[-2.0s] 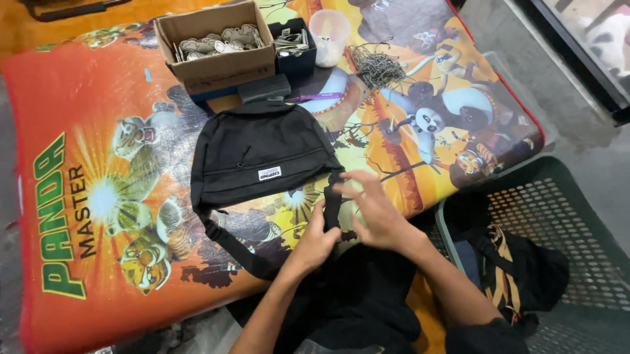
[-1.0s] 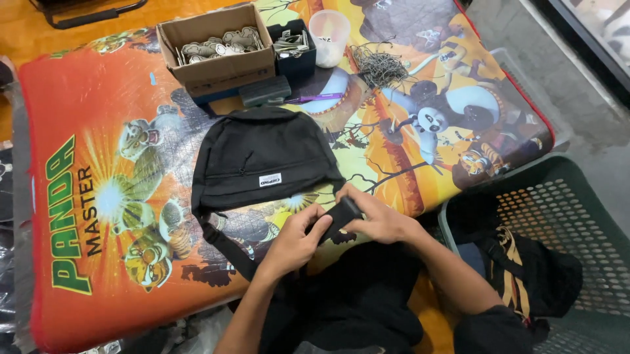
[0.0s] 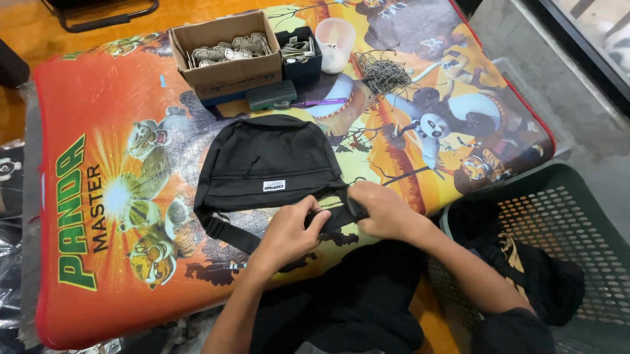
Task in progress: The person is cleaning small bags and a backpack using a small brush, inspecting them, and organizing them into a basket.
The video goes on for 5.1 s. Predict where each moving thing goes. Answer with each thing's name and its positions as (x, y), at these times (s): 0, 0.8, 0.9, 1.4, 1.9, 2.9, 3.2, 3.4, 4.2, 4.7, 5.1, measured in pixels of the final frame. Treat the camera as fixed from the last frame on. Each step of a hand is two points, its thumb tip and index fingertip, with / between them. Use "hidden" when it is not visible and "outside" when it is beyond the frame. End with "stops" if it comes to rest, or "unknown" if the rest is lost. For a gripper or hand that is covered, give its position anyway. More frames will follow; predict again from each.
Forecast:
small black bag with white label: (268, 163) (287, 180) (286, 180) (279, 176) (287, 171) (291, 176) (293, 175) (309, 177) (318, 174) (312, 176) (311, 181)
left hand: (326, 213)/(317, 221) (327, 210)/(312, 220) (323, 210)/(310, 221) (287, 212)/(282, 227) (287, 224)/(278, 212) (290, 210)/(287, 213) (286, 203)/(282, 210) (289, 203)/(286, 212) (283, 234)/(280, 203) (271, 235)/(274, 203) (263, 233)/(274, 201)
right hand: (364, 220)/(352, 201) (347, 224)/(356, 193) (343, 235)/(335, 201) (328, 204)/(320, 196) (319, 205)/(312, 189) (325, 202)/(317, 191) (314, 226)/(312, 208) (321, 221)/(315, 202) (335, 231)/(335, 220) (323, 228)/(328, 221) (324, 237)/(334, 235)

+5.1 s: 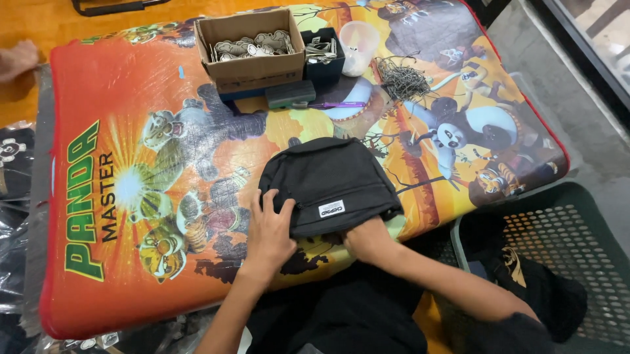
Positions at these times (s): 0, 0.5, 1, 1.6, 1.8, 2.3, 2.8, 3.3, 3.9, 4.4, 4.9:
purple toothbrush: (338, 105) (338, 105) (338, 105) (338, 105) (338, 105) (305, 141) (299, 169) (308, 134) (312, 120) (319, 142) (307, 162)
left hand: (278, 236)/(291, 205) (265, 217)/(283, 188) (303, 203)/(285, 173) (302, 193)/(291, 169) (303, 189)/(292, 166) (281, 162)/(273, 163) (269, 158)/(266, 168) (271, 157)/(270, 168) (271, 159)/(269, 168) (284, 173)/(274, 179) (281, 167)/(272, 182)
right hand: (336, 243)/(347, 242) (324, 221)/(307, 185) (311, 210)/(311, 175) (312, 169)/(320, 166) (342, 111)/(338, 87) (323, 145)/(323, 142) (317, 167)/(325, 170) (324, 142)/(329, 145) (328, 135)/(331, 134) (333, 156)/(334, 152) (326, 168)/(330, 172)

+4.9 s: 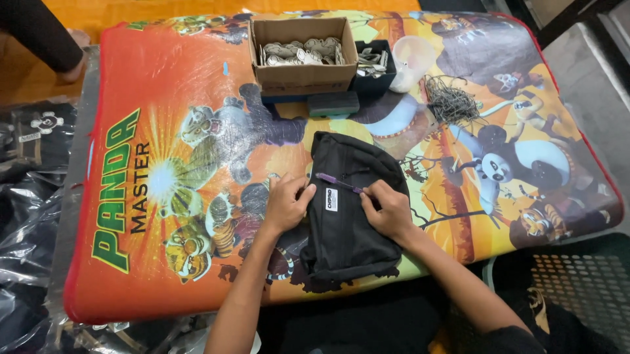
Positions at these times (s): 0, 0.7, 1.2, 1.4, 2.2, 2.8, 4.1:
small black bag with white label: (354, 206) (356, 205) (355, 204) (352, 203) (352, 207) (364, 211) (367, 218)
purple toothbrush: (345, 185) (351, 187) (342, 230) (345, 233) (343, 260) (414, 257) (416, 258)
left hand: (315, 185)/(304, 199) (319, 193)/(305, 202) (314, 217)/(297, 232) (311, 215)/(296, 230) (316, 220)/(308, 208) (354, 247)/(381, 228) (372, 257)/(386, 227)
right hand: (363, 192)/(367, 197) (369, 194)/(375, 197) (362, 229)/(369, 238) (365, 233)/(371, 241) (368, 263)/(374, 260) (437, 262)/(446, 260) (429, 275)/(437, 275)

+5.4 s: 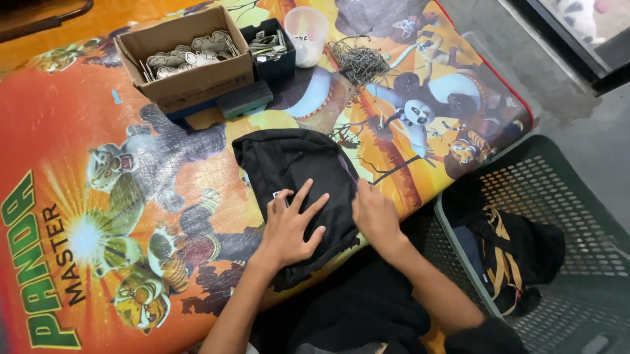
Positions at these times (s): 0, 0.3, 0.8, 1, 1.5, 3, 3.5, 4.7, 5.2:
small black bag with white label: (301, 199) (305, 198) (305, 199) (307, 196) (303, 197) (304, 197) (305, 198) (312, 204) (315, 204)
purple toothbrush: (349, 174) (356, 188) (353, 172) (352, 164) (327, 140) (323, 140) (353, 182) (365, 183) (377, 180)
left hand: (322, 228)/(328, 197) (322, 229)/(327, 198) (321, 232)/(325, 201) (316, 212)/(327, 190) (316, 213)/(326, 190) (316, 215)/(325, 192) (317, 213)/(326, 190) (330, 147)/(327, 145) (328, 139)/(322, 142)
right hand: (357, 197)/(361, 193) (366, 212)/(369, 209) (366, 191)/(369, 189) (366, 180)/(372, 179) (343, 142)/(352, 138) (343, 147)/(349, 143) (373, 192)/(383, 190) (368, 202)/(371, 205) (376, 196)/(377, 209)

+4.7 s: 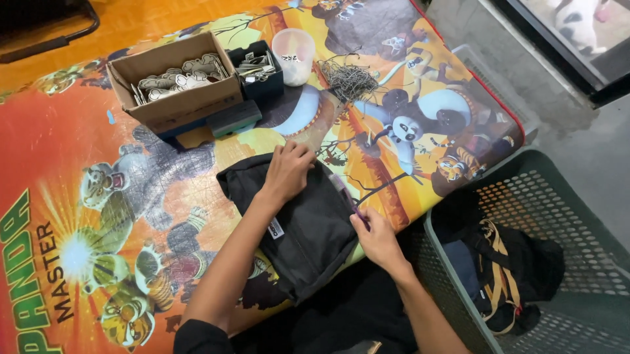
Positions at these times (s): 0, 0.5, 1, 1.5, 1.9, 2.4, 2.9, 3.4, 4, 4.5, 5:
purple toothbrush: (348, 200) (359, 198) (357, 188) (349, 190) (339, 193) (335, 204) (353, 205) (338, 183) (338, 187) (393, 231) (335, 187)
left hand: (313, 164)/(310, 163) (310, 157)/(304, 160) (312, 156)/(305, 162) (315, 158)/(310, 162) (314, 154)/(312, 159) (315, 161)/(305, 158) (313, 165)/(319, 160) (310, 164)/(316, 162) (312, 167)/(314, 160) (311, 170)/(318, 153) (317, 231)/(309, 200)
right hand: (352, 219)/(355, 222) (358, 214)/(359, 227) (359, 203)/(360, 221) (349, 208)/(350, 218) (336, 216)/(345, 218) (343, 218)/(355, 225) (368, 216)/(368, 223) (353, 194)/(358, 195) (348, 194)/(349, 191) (412, 248)/(411, 248) (350, 199)/(352, 195)

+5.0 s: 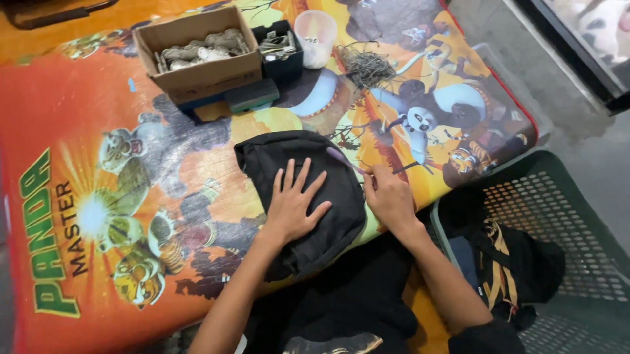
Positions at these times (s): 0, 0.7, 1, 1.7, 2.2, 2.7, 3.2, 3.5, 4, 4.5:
purple toothbrush: (351, 164) (366, 234) (330, 239) (306, 211) (287, 141) (295, 139) (350, 129) (364, 164) (352, 184) (368, 222)
left hand: (330, 204)/(325, 174) (299, 207)/(298, 179) (288, 203)/(292, 177) (264, 194)/(254, 175) (266, 193)/(260, 184) (268, 201)/(284, 183) (269, 201)/(286, 183) (268, 201)/(287, 184) (268, 201)/(288, 184) (275, 201)/(287, 188)
right hand: (365, 177)/(368, 174) (388, 250)/(384, 247) (352, 250)/(352, 249) (332, 213)/(329, 207) (307, 146)/(306, 141) (317, 145)/(321, 141) (366, 144)/(366, 139) (381, 176)/(386, 177) (369, 206)/(371, 186) (365, 203)/(369, 213)

